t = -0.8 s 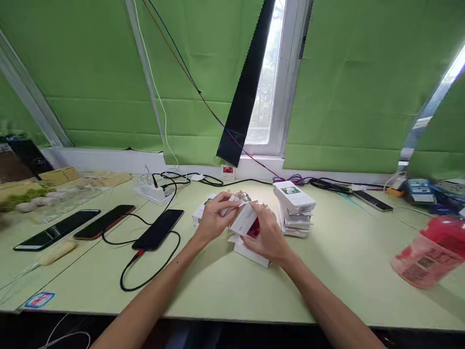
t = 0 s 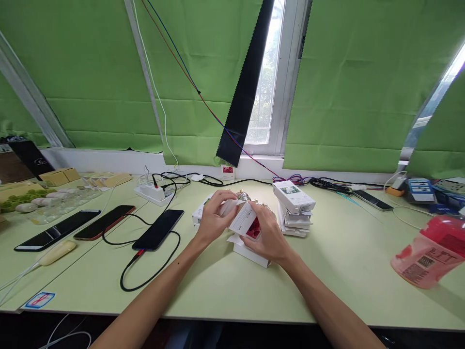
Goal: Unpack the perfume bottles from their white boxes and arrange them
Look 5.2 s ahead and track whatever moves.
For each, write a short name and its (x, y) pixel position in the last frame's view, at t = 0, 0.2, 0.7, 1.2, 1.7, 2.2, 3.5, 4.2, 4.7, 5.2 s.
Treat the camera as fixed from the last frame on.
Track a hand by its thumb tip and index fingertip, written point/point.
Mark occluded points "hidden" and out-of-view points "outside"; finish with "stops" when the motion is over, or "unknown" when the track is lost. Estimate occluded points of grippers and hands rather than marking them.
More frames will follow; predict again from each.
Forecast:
left hand: (239, 206)/(239, 200) (237, 205)/(239, 205) (239, 207)/(238, 213) (236, 207)/(239, 214) (237, 207)/(240, 207) (240, 211)/(241, 204) (238, 208)/(241, 206) (238, 205)/(244, 199) (236, 203)/(243, 209) (238, 204)/(238, 217)
right hand: (244, 234)/(247, 202) (244, 234)/(247, 202) (244, 235)/(247, 203) (244, 235)/(247, 201) (244, 235)/(247, 201) (244, 234)/(247, 202) (243, 234)/(247, 201) (246, 226)/(258, 194) (245, 226)/(257, 194) (246, 227)/(254, 194)

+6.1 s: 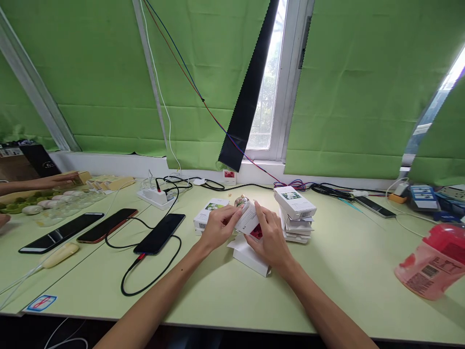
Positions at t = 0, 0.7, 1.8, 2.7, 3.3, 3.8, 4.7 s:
left hand: (243, 212)/(247, 216) (246, 219)/(249, 206) (249, 221)/(250, 202) (241, 212)/(243, 209) (240, 213)/(241, 210) (240, 214)/(244, 209) (240, 213)/(245, 209)

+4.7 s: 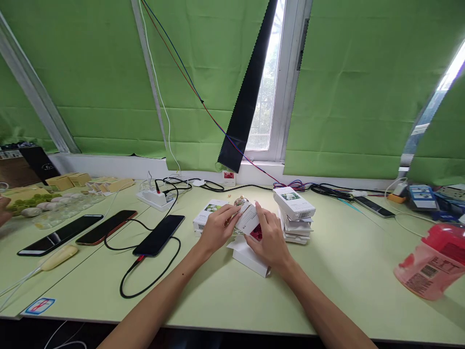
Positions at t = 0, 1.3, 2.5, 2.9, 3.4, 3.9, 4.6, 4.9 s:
white perfume box with red flower picture: (251, 223) (250, 223) (250, 225) (249, 224) (248, 224) (244, 217) (248, 213) (251, 211)
left hand: (240, 214)/(244, 210) (240, 210)/(242, 211) (242, 212)/(244, 209) (240, 209)/(243, 208) (247, 217)/(247, 202) (231, 201)/(229, 195) (236, 207)/(236, 196) (239, 212)/(242, 200)
right hand: (249, 232)/(256, 200) (248, 233)/(256, 201) (247, 235)/(253, 202) (247, 235)/(252, 203) (247, 236)/(249, 204) (243, 232)/(252, 203) (245, 226)/(258, 203) (249, 222)/(261, 202)

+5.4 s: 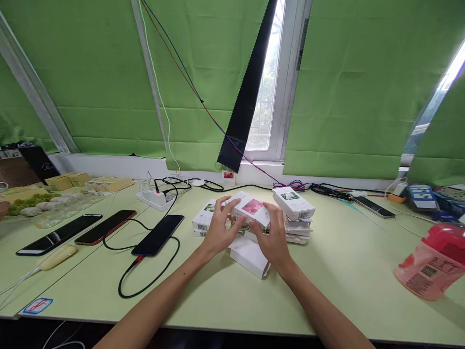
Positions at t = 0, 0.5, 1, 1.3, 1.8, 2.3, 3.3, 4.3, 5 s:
white perfume box with red flower picture: (250, 209) (244, 210) (240, 210) (238, 209) (240, 214) (240, 212) (234, 205) (234, 205) (230, 200)
white cardboard box insert: (248, 256) (248, 256) (248, 256) (248, 256) (248, 256) (248, 256) (248, 255) (246, 252) (250, 236)
left hand: (243, 215)/(241, 201) (235, 209)/(237, 197) (235, 211)/(238, 195) (248, 230)/(240, 195) (240, 215)/(240, 201) (240, 215)/(239, 203) (226, 206)/(225, 197) (227, 205)/(225, 197) (222, 199)/(219, 194)
right hand: (252, 219)/(261, 203) (262, 221)/(253, 209) (261, 219)/(257, 229) (262, 221)/(253, 224) (259, 222)/(248, 218) (261, 223)/(248, 217) (234, 255)/(238, 230) (239, 264)/(235, 232) (242, 240)/(244, 215)

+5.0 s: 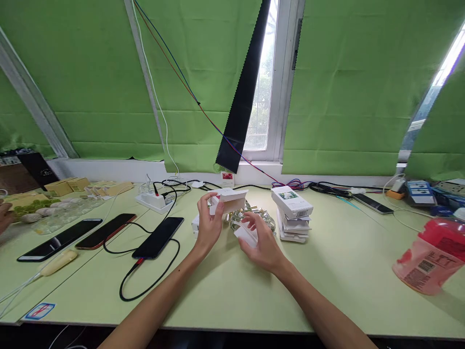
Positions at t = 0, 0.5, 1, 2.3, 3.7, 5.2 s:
white cardboard box insert: (248, 237) (241, 249) (241, 250) (241, 237) (246, 224) (257, 219)
right hand: (241, 240)/(243, 216) (234, 252)/(238, 225) (237, 267)/(236, 232) (234, 250)/(242, 214) (239, 234)/(252, 204) (249, 228)/(274, 199)

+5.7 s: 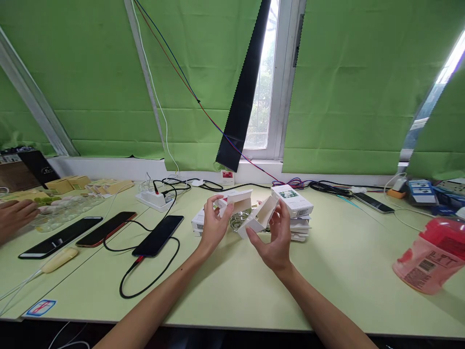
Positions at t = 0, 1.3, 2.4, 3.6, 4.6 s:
left hand: (231, 202)/(223, 198) (234, 204)/(228, 199) (236, 203)/(229, 200) (239, 207)/(229, 200) (239, 208)/(229, 201)
right hand: (249, 228)/(278, 199) (240, 236)/(262, 203) (240, 235)/(261, 203) (243, 228)/(269, 200) (242, 230)/(265, 200)

